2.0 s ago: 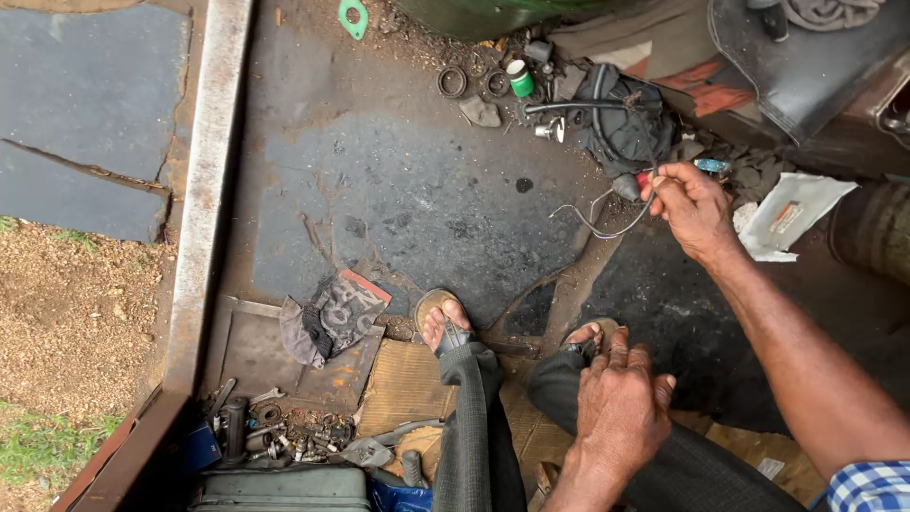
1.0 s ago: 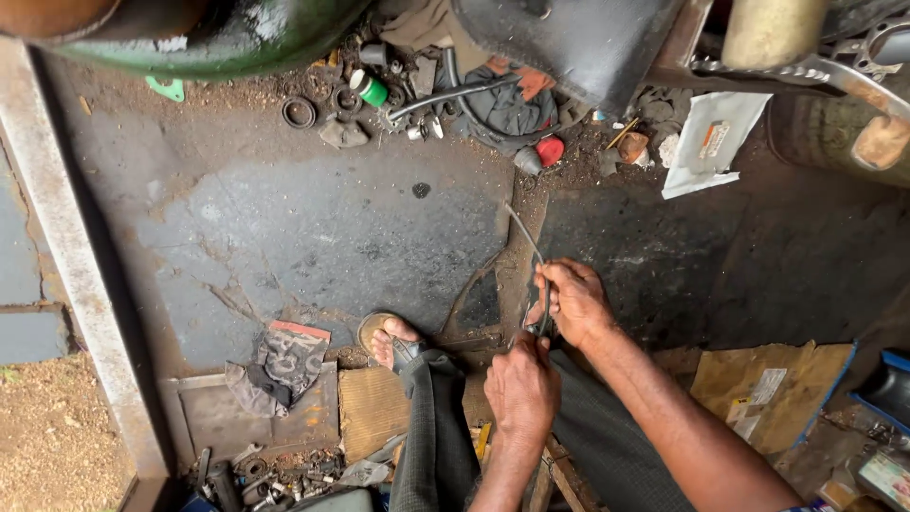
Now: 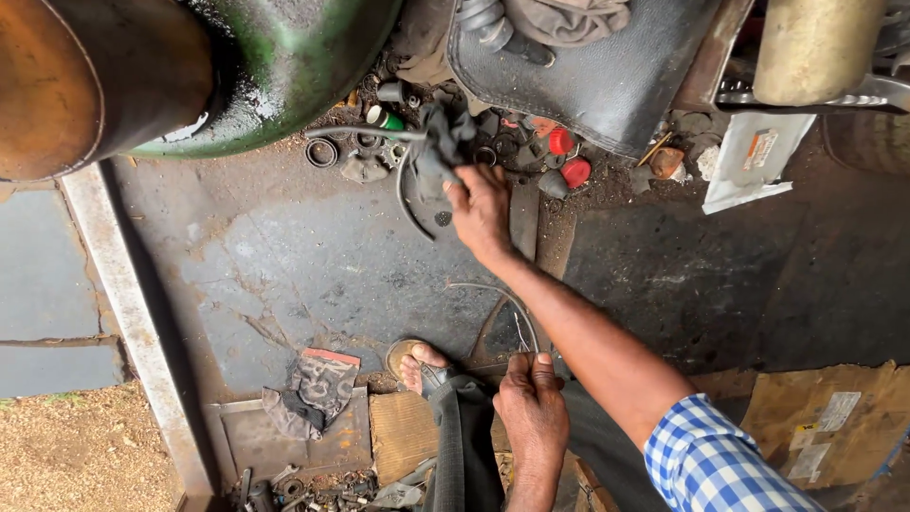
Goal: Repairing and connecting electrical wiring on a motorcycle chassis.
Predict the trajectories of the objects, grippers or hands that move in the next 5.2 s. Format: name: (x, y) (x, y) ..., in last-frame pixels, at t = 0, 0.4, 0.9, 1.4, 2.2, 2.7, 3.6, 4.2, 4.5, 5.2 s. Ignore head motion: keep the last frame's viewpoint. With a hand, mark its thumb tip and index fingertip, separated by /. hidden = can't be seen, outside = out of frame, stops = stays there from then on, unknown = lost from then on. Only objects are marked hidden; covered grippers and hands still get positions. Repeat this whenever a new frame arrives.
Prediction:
black-sleeved electrical wire with split ends: (515, 303) (504, 306) (477, 306) (479, 304) (499, 344) (459, 341) (421, 355) (430, 350) (442, 368) (426, 357)
crumpled grey rag: (441, 149) (413, 138) stops
long black hose: (367, 132) (405, 90) stops
thin grey cable piece: hidden hidden hidden (562, 153) (559, 192) (544, 179) (445, 247) hidden hidden hidden
left hand: (541, 352)/(547, 373) (532, 347)/(545, 368) (508, 339)/(522, 356) (512, 336)/(528, 356) (531, 347)/(545, 347) (497, 351)/(517, 355) (451, 362)/(473, 350) (459, 356)/(475, 343) (462, 364)/(483, 364) (455, 360)/(464, 354)
right hand: (448, 183)/(453, 182) (463, 218)/(476, 168) (488, 174)/(489, 154) (569, 181)/(573, 191) (588, 253)/(593, 255) (540, 215)/(553, 210) (498, 266)/(507, 262) (599, 278)/(597, 281) (428, 327)/(433, 341) (421, 336)/(421, 335)

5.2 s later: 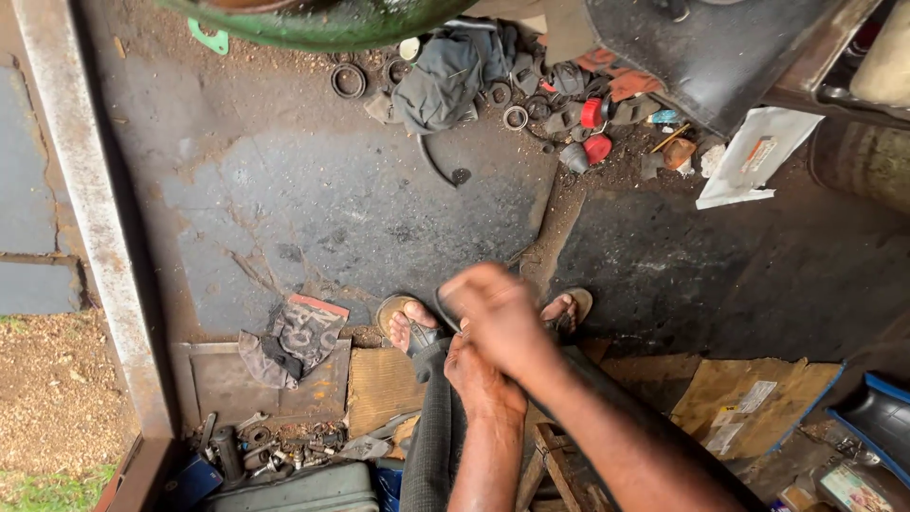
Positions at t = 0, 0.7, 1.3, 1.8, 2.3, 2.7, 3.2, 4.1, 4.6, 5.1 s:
black-sleeved electrical wire with split ends: (446, 316) (551, 289) (606, 287) outside hidden hidden hidden hidden hidden hidden
left hand: (472, 322)/(479, 317) (566, 332)/(564, 322) (573, 369)/(569, 358) outside unknown
right hand: (453, 293)/(448, 292) (560, 280)/(538, 274) (608, 319)/(592, 311) outside unknown

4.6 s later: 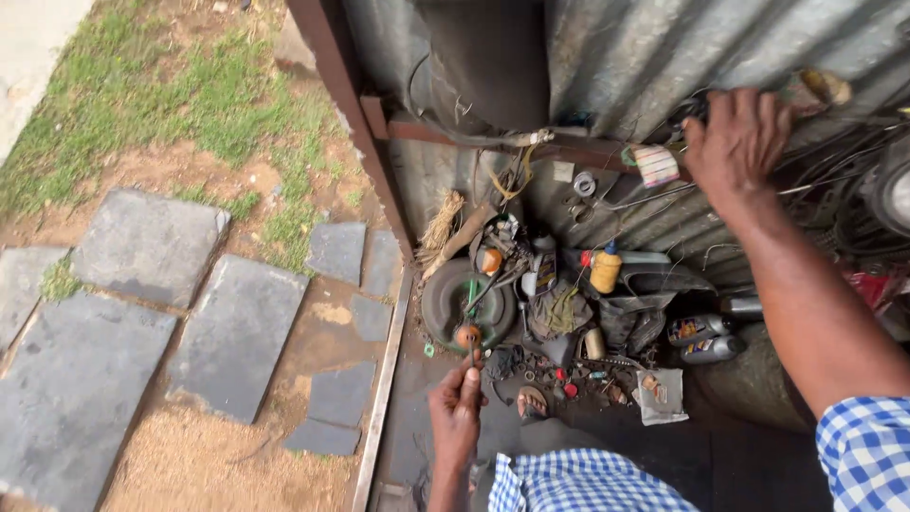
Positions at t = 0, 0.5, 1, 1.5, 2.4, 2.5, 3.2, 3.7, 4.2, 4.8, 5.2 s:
black-sleeved electrical wire with split ends: (472, 356) (485, 334) (499, 369) outside outside outside outside outside outside outside outside
large black-handled scissors: (697, 117) (635, 263) (561, 440) outside outside outside outside outside outside outside outside
left hand: (473, 367)/(480, 354) (482, 348)/(499, 341) (507, 383)/(520, 381) outside/(535, 505) outside outside outside outside outside (638, 480)/(654, 481) (642, 478)/(660, 473)

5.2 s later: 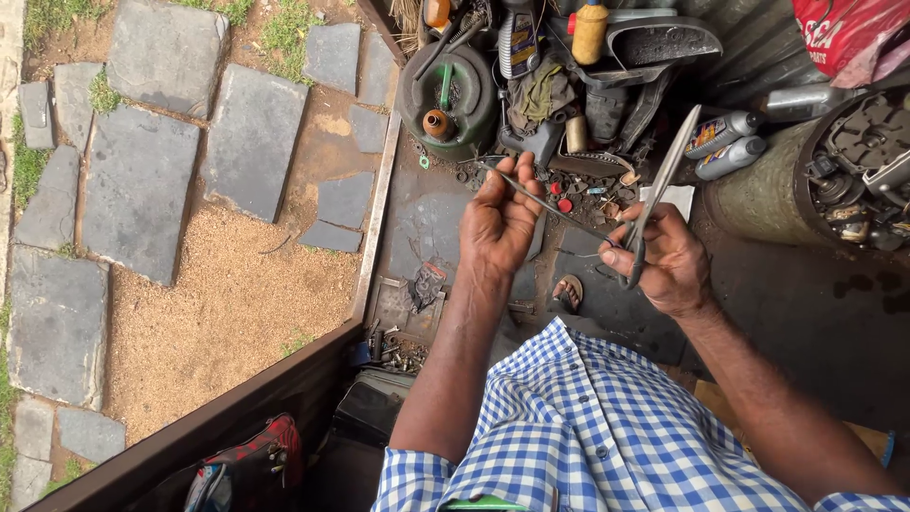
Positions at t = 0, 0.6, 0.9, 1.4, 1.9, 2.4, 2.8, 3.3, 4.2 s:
black-sleeved electrical wire with split ends: (555, 210) (577, 197) (569, 180) (577, 200) (553, 206) (548, 211) (540, 215) (543, 226) (549, 234)
large black-handled scissors: (650, 206) (647, 187) (647, 180) (655, 187) (659, 205) (628, 198) (615, 208) (634, 233) (669, 247)
left hand: (492, 169)/(508, 163) (532, 174)/(550, 167) (531, 161)/(544, 156) (529, 160)/(538, 157) (470, 144)/(484, 141) (472, 146)/(475, 144) (469, 156)/(472, 150) (467, 179)/(483, 164) (460, 179)/(468, 181)
right hand: (609, 258)/(620, 220) (642, 223)/(630, 199) (629, 219)/(627, 200) (622, 222)/(641, 197) (629, 240)/(640, 211) (601, 248)/(618, 225) (591, 255)/(609, 232) (610, 265)/(620, 244) (635, 281)/(659, 262)

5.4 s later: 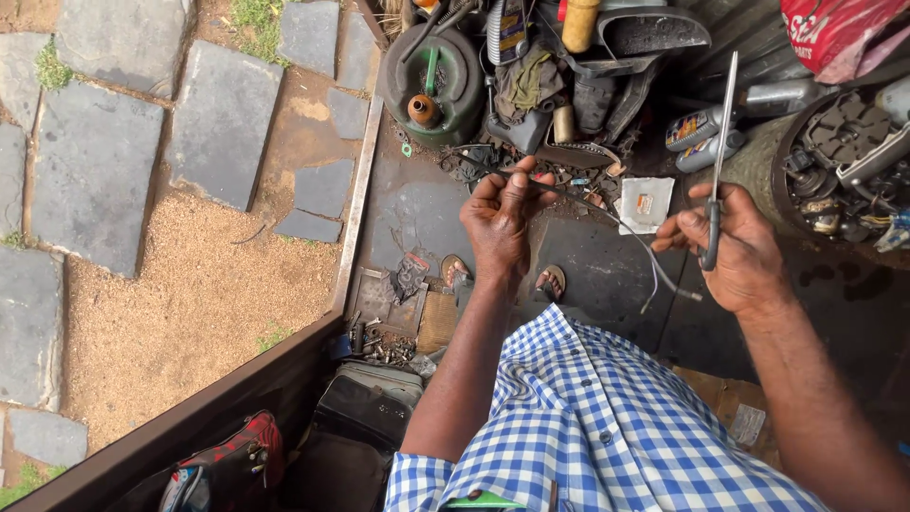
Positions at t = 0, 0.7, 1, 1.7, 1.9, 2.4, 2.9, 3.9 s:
black-sleeved electrical wire with split ends: (597, 208) (455, 268) (481, 244) (518, 196) (524, 187) (520, 175) (519, 179) (511, 202)
large black-handled scissors: (717, 178) (694, 334) (688, 346) (554, 272) (560, 288) (555, 282) (528, 264) (498, 265)
left hand: (516, 172)/(525, 183) (423, 256)/(425, 268) (472, 237)/(474, 242) (517, 190)/(514, 193) (521, 183)/(515, 189) (516, 183)/(511, 189) (513, 182)/(512, 190) (507, 207)/(507, 213)
right hand: (690, 215)/(694, 190) (692, 343)/(684, 343) (682, 352)/(686, 351) (549, 278)/(558, 276) (563, 291)/(569, 291) (555, 290)/(562, 282) (523, 266)/(533, 268) (499, 269)/(507, 269)

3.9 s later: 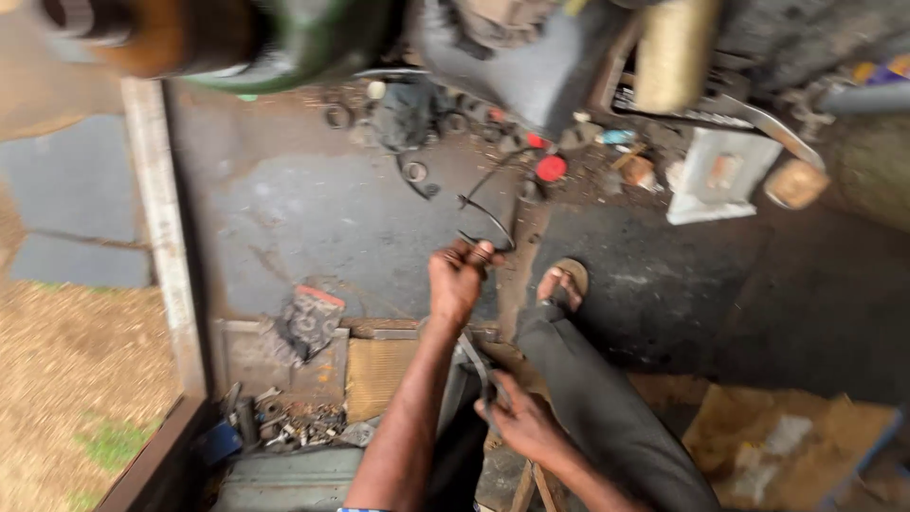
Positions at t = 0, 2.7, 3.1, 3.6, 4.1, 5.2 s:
short curved black rubber tube: (405, 178) (420, 323) (412, 441) outside outside outside
large black-handled scissors: (479, 370) hidden outside outside hidden outside
left hand: (491, 242)/(491, 255) (412, 364)/(436, 341) outside unknown
right hand: (486, 394)/(497, 367) (478, 365)/(486, 353) (495, 489)/(503, 476) unknown

